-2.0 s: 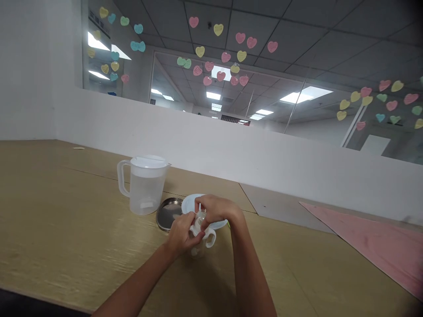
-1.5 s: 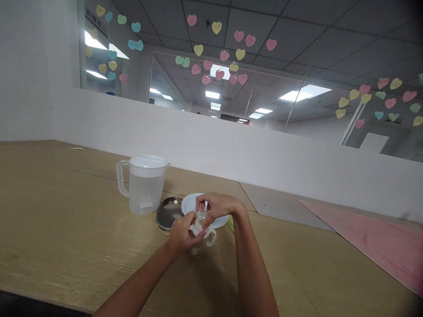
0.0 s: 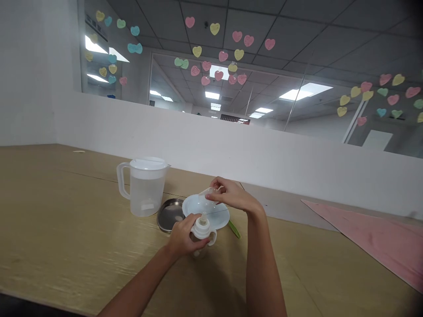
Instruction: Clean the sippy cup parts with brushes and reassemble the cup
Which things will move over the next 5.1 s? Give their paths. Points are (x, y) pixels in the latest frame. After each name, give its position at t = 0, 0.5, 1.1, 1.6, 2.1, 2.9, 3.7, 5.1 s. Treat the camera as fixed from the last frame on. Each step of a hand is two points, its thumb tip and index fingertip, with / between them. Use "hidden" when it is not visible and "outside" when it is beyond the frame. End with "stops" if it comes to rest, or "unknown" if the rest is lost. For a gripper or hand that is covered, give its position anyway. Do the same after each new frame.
clear dome cap: (209, 197) (209, 213) hidden hidden hidden hidden hidden hidden
white screw collar ring: (202, 227) (201, 226) (201, 226) (202, 226) (202, 226) (198, 223) (203, 206) (204, 209)
clear spout with weighted straw: (203, 219) (203, 219) (202, 218) (202, 219) hidden hidden (205, 200) (209, 205)
left hand: (207, 238)/(203, 218) (208, 236)/(202, 220) (207, 237)/(203, 216) (207, 237)/(202, 218) (207, 238)/(203, 213) (205, 234)/(198, 209) (206, 236)/(196, 204) (207, 235)/(200, 211)
right hand: (207, 196)/(209, 190) (199, 208)/(206, 213) (202, 218)/(206, 216) (198, 201)/(206, 210) (190, 229)/(197, 211) (200, 229)/(187, 211) (211, 197)/(198, 188) (212, 202)/(209, 201)

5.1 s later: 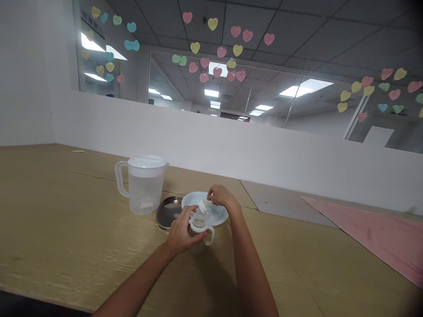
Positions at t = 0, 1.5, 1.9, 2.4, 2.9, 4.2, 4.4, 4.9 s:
white screw collar ring: (203, 207) (206, 205) (210, 196) (203, 205) (205, 201) (203, 206) (197, 208) (185, 207)
clear spout with weighted straw: (208, 203) (209, 198) (214, 191) (207, 200) (208, 194) (204, 199) (198, 202) (198, 202)
left hand: (206, 232)/(199, 208) (206, 231)/(203, 217) (206, 231)/(202, 222) (206, 230)/(203, 221) (205, 230)/(203, 219) (200, 225)/(196, 208) (191, 212)/(187, 200) (191, 209)/(186, 198)
right hand: (210, 199)/(208, 199) (209, 195)/(206, 190) (215, 185)/(214, 184) (207, 196)/(205, 193) (207, 188)/(207, 187) (201, 197)/(200, 191) (193, 200)/(193, 193) (184, 209)/(189, 208)

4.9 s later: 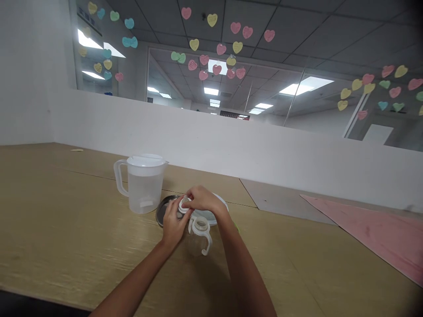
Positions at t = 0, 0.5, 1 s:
right hand: (184, 207)/(189, 206) (190, 203)/(194, 208) (198, 204)/(191, 200)

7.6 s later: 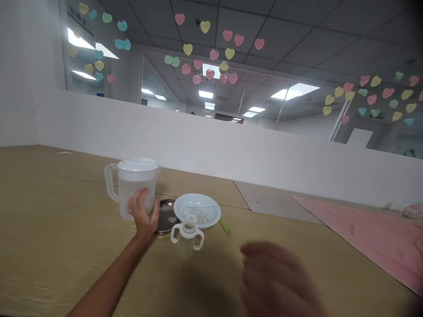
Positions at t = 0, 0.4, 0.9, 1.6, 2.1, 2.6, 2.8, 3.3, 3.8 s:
clear spout with weighted straw: hidden hidden hidden hidden (188, 192) (172, 190) (166, 209) (163, 209) hidden
yellow sponge brush with green handle: (225, 225) (223, 217) (221, 210) (230, 212) (207, 195) (207, 197) (209, 196) (219, 194) (212, 194)
left hand: (157, 200)/(149, 192) (194, 206)/(197, 207) (204, 219)/(203, 218) (201, 205)/(200, 206) (195, 187)/(195, 189) (175, 186)/(174, 189) (170, 200)/(169, 204) (202, 205)/(199, 202) (194, 186)/(190, 173)
right hand: (225, 256)/(231, 268) (227, 218)/(225, 221) (224, 227)/(222, 224) (230, 219)/(232, 212) (221, 220)/(214, 208) (224, 220)/(217, 209) (225, 219)/(218, 208) (230, 216)/(227, 205) (222, 220)/(217, 207)

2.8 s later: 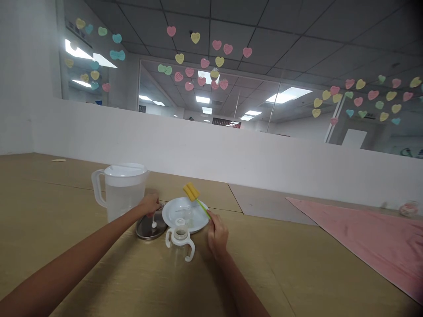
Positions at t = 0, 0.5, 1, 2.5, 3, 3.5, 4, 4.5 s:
clear dome cap: hidden hidden (183, 187) (182, 200) (159, 203) hidden hidden hidden
white screw collar ring: (180, 222) (180, 222) (180, 222) (180, 222) (180, 222) (180, 222) (183, 196) (154, 213)
clear spout with weighted straw: (155, 214) (147, 218) stops
yellow sponge brush with green handle: (197, 200) (207, 197) (200, 198) (200, 203) (209, 201) (204, 202) (200, 203) (200, 206)
left hand: (159, 205)/(157, 208) (192, 209)/(189, 206) (182, 190)/(179, 177) (182, 195)/(184, 193) (159, 197)/(161, 197) (172, 212)/(176, 210) (182, 195)/(183, 199) (151, 213)/(152, 214)
right hand: (213, 222)/(207, 212) (218, 219)/(215, 208) (210, 223)/(205, 211) (215, 224)/(210, 217) (219, 220)/(214, 215) (217, 223)/(212, 217) (212, 224)/(208, 218) (215, 225)/(210, 220)

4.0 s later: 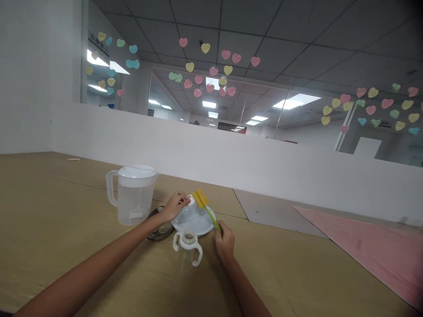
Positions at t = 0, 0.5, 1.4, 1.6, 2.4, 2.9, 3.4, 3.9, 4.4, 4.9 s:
clear sippy cup body with white handles: (187, 248) (187, 248) (187, 248) (187, 248) (188, 252) (174, 212) (180, 210) (174, 195) (203, 247) (201, 247)
white screw collar ring: (190, 200) (162, 214) (164, 225) stops
yellow sponge brush with green handle: (206, 207) (206, 211) (219, 209) (218, 210) (217, 206) (207, 213) (205, 221) (225, 209) (219, 219) (217, 218)
left hand: (189, 199)/(190, 203) (159, 215)/(160, 216) (166, 225)/(168, 221) (166, 227)/(167, 219) (192, 260)/(190, 238) (185, 215)/(184, 196) (189, 212)/(197, 208) (184, 195)/(184, 185) (211, 257)/(210, 230) (180, 223)/(182, 211)
right hand: (219, 229)/(214, 223) (221, 230)/(216, 225) (228, 230)/(223, 227) (228, 230)/(222, 227) (227, 228)/(222, 224) (231, 229)/(223, 230) (227, 231)/(223, 237) (238, 229)/(233, 229) (224, 233)/(223, 234) (219, 230)/(221, 233)

